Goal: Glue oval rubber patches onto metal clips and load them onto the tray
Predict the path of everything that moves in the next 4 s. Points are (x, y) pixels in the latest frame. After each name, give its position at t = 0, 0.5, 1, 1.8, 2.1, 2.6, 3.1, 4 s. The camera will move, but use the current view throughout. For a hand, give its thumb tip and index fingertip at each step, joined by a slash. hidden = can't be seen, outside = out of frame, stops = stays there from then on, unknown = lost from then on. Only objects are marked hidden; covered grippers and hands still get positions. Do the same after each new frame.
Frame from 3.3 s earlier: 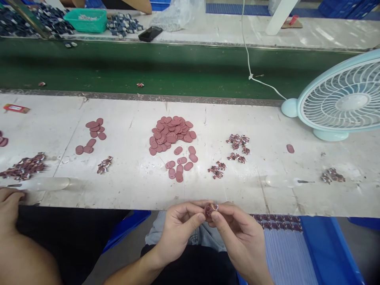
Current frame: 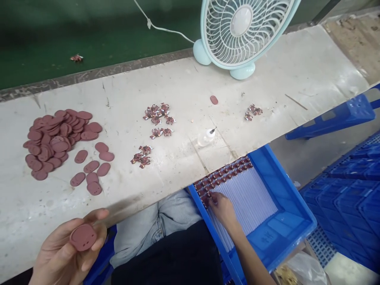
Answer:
clear plastic glue bottle: (206, 138) (206, 138) (206, 138) (184, 182) (173, 190) (150, 214) (135, 225) (193, 154)
maroon oval rubber patch: hidden (85, 230) (87, 228) (121, 214) (104, 221) (101, 221) (94, 225) (88, 223)
right hand: (208, 199)/(210, 196) (208, 200)/(211, 198) (213, 197)/(216, 197) (171, 186)/(163, 178) (146, 202)/(148, 184) (121, 212)/(126, 196) (111, 225)/(116, 203) (194, 157)/(181, 149)

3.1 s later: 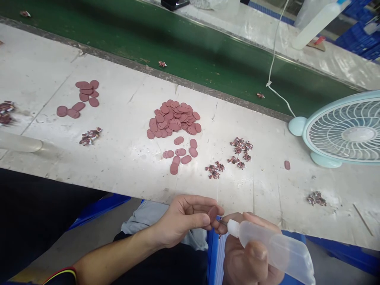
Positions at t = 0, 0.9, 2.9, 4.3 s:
clear plastic glue bottle: (272, 248) (290, 213) hidden (286, 191)
maroon oval rubber patch: (213, 214) (209, 209) (187, 188) (215, 219)
maroon and silver metal clip: (162, 64) (162, 64) (218, 41) (223, 221)
left hand: (211, 219)/(217, 203) (208, 214)/(213, 199) (182, 189)/(193, 180) (210, 225)/(211, 210)
right hand: (258, 235)/(252, 217) (296, 218)/(278, 199) (210, 78)/(215, 74) (217, 224)/(217, 219)

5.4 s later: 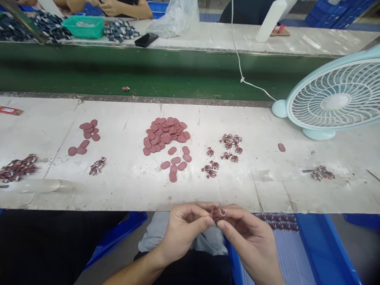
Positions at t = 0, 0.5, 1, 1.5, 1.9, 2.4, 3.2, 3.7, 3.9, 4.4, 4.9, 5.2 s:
clear plastic glue bottle: (285, 174) (285, 174) (285, 174) (285, 174) (285, 174) (292, 184) (255, 225) (261, 228) (258, 227) (287, 199) hidden hidden
maroon oval rubber patch: (214, 215) (258, 233) (245, 253) (241, 247) (251, 242) hidden hidden hidden hidden hidden hidden hidden
maroon oval rubber patch: (173, 177) (173, 177) (178, 188) (182, 192) (184, 203) (210, 214) (211, 210) (211, 209) (211, 209) (208, 206) (194, 194) (192, 197)
maroon and silver metal clip: (221, 213) (267, 236) (252, 259) (245, 254) (252, 244) hidden hidden hidden hidden hidden hidden hidden
maroon and silver metal clip: (126, 89) (126, 89) (126, 89) (126, 89) (126, 89) (126, 89) (126, 89) (126, 89) (126, 89) (126, 89) (126, 89) (214, 95)
left hand: (213, 220)/(212, 221) (175, 184)/(178, 175) (192, 194)/(183, 189) (195, 197)/(192, 188) (190, 206)/(191, 189) (210, 218)/(215, 203) (205, 209)/(212, 200) (205, 207)/(212, 200) (205, 206)/(211, 199) (203, 203)/(208, 196) (189, 197)/(191, 187) (185, 199)/(189, 191)
right hand: (219, 222)/(218, 214) (263, 242)/(266, 234) (246, 250)/(244, 249) (239, 246)/(240, 243) (274, 243)/(263, 238) (304, 181)/(283, 173) (237, 217)/(240, 206) (248, 221)/(240, 204) (243, 219)/(244, 206) (293, 203)/(275, 188) (269, 165)/(260, 167) (203, 88)/(208, 85)

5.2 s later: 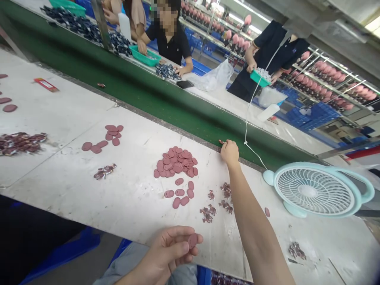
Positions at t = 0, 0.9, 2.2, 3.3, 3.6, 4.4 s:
maroon oval rubber patch: (192, 241) (201, 243) (203, 252) outside outside hidden
maroon oval rubber patch: (169, 194) (169, 194) (169, 194) hidden hidden (205, 271)
maroon and silver metal clip: (221, 142) (210, 242) (211, 249) outside outside hidden
left hand: (191, 243)/(192, 234) (198, 248)/(200, 235) (201, 260)/(202, 257) unknown
right hand: (221, 140)/(225, 139) (206, 247)/(205, 244) (207, 259)/(206, 252) outside outside (287, 258)/(273, 244)

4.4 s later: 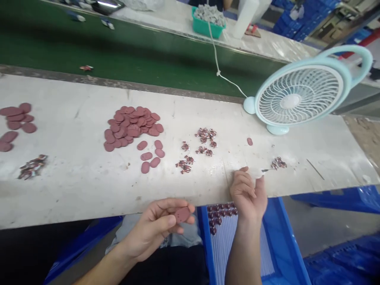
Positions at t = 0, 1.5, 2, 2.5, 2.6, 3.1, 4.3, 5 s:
clear plastic glue bottle: (248, 173) hidden (239, 201) (246, 174) stops
maroon oval rubber patch: (182, 214) (174, 210) (172, 209) (163, 204) (162, 204) (158, 203) (164, 209) (166, 207)
maroon and silver metal clip: hidden (174, 170) (174, 170) (174, 170) (175, 171) (182, 181) (170, 206) (177, 203)
left hand: (178, 216)/(186, 203) (173, 214)/(181, 200) (172, 212)/(180, 199) (163, 205)/(171, 193) (162, 204)/(169, 193) (157, 203)/(165, 192) (167, 217)/(166, 213) (171, 216)/(170, 215)

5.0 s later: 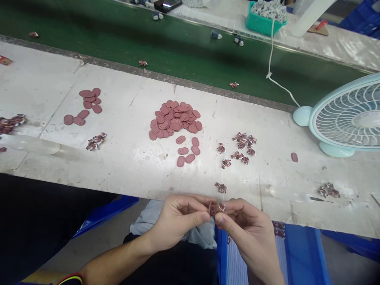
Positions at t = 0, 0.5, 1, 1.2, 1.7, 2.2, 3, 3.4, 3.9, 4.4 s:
maroon oval rubber patch: (211, 208) (214, 211) (215, 212) (215, 209) (217, 211) (273, 247) (243, 238) (245, 234) hidden hidden
maroon oval rubber patch: (180, 162) (180, 162) (180, 162) (180, 162) (180, 162) (183, 161) (184, 164) (182, 166) (181, 175) (181, 175)
maroon and silver metal clip: (221, 207) (222, 210) (222, 210) (222, 208) (224, 210) (282, 253) (247, 243) (245, 235) hidden hidden
left hand: (212, 218)/(213, 217) (214, 219)/(216, 218) (215, 219)/(216, 220) (213, 215)/(214, 217) (216, 218)/(217, 219) (182, 175)/(190, 168) (183, 177)/(190, 171) (182, 174)/(188, 169) (180, 180)/(186, 175) (181, 180)/(185, 175)
right hand: (217, 218)/(219, 211) (218, 218)/(221, 213) (219, 217)/(221, 212) (219, 214)/(220, 210) (220, 214)/(221, 208) (278, 255)/(279, 249) (242, 235)/(243, 234) (259, 243)/(258, 242) (234, 236)/(236, 235) (233, 236)/(235, 236)

